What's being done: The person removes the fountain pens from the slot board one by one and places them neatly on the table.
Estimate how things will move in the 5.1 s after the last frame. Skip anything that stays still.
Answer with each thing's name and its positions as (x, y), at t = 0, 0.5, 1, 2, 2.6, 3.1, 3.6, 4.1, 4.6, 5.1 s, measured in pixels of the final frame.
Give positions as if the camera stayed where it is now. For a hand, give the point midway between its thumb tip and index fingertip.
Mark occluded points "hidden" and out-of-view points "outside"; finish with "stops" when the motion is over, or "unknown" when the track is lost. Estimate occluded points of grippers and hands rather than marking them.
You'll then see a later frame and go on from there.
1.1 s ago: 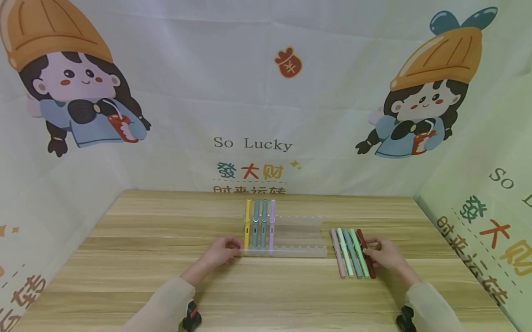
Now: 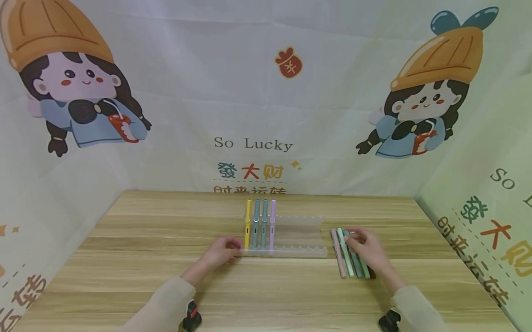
lilac fountain pen: (272, 225) (272, 225) (272, 225) (272, 225) (272, 224) (272, 224) (276, 220) (289, 226) (303, 231) (316, 236)
right hand: (334, 229) (315, 227) (297, 228) (275, 217) (267, 218) (267, 217) (271, 212) (282, 217) (294, 221) (307, 224)

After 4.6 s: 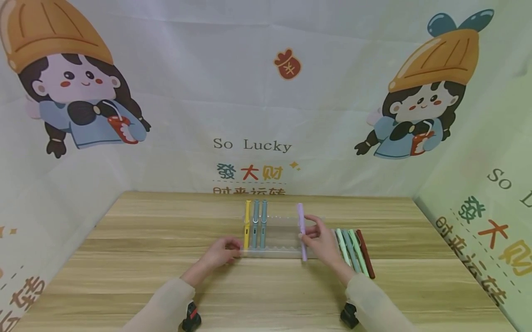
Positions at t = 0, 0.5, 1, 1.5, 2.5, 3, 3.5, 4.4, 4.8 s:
lilac fountain pen: (303, 231) (316, 236) (333, 236) (351, 237) (374, 251) stops
right hand: (293, 222) (306, 225) (321, 225) (337, 227) (359, 240) (360, 242) (359, 242) (360, 234) (349, 228)

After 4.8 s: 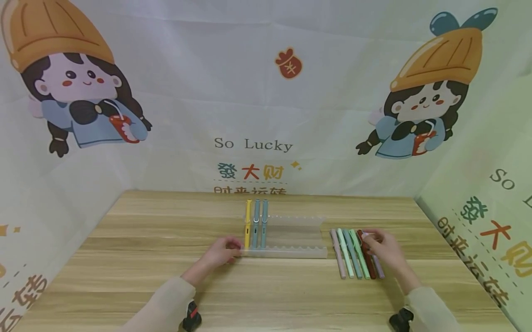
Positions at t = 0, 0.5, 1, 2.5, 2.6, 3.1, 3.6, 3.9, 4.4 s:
blue-gray fountain pen: (264, 225) (264, 225) (264, 225) (264, 225) (264, 225) (264, 224) (264, 225) (266, 223) (276, 222)
right hand: (350, 228) (331, 229) (312, 228) (265, 217) (263, 218) (260, 217) (260, 217) (262, 212) (270, 211)

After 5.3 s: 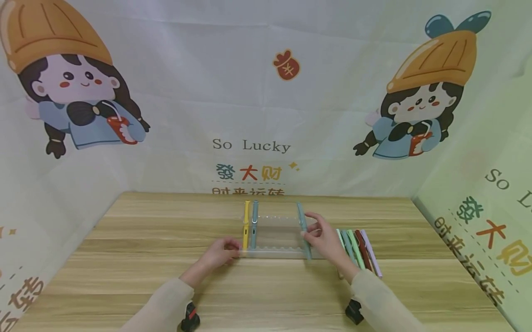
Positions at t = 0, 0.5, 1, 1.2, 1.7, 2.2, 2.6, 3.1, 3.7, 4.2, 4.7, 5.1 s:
blue-gray fountain pen: (304, 231) (324, 232) (349, 231) (358, 235) (373, 241) (381, 249) (381, 252) stops
right hand: (295, 218) (312, 220) (335, 219) (344, 221) (358, 229) (365, 238) (365, 241) (363, 242) (362, 236) (341, 229) (316, 224) (296, 219)

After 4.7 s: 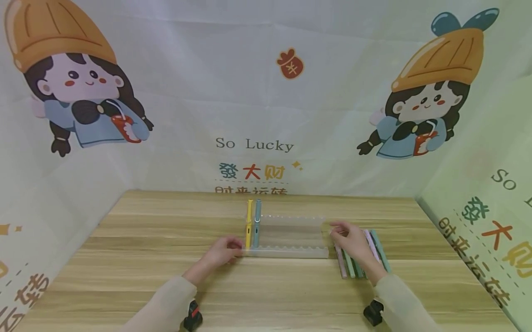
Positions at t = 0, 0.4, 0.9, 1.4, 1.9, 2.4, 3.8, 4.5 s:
blue-gray fountain pen: (257, 225) (257, 225) (257, 225) (257, 225) (257, 225) (257, 225) (280, 224) (299, 230)
right hand: (319, 224) (298, 219) (277, 216) (263, 217) (254, 216) (252, 216) (273, 212) (290, 218)

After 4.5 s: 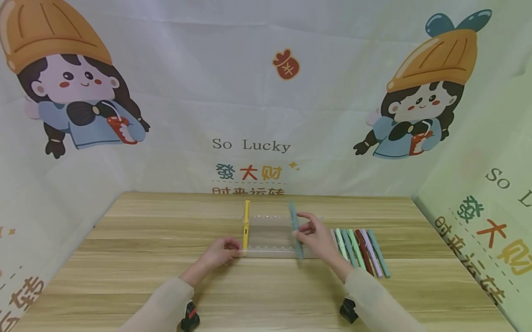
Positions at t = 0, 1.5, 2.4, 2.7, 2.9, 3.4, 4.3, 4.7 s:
blue-gray fountain pen: (297, 231) (352, 238) (385, 245) (389, 249) (390, 251) (390, 253) stops
right hand: (287, 219) (338, 226) (368, 233) (372, 237) stops

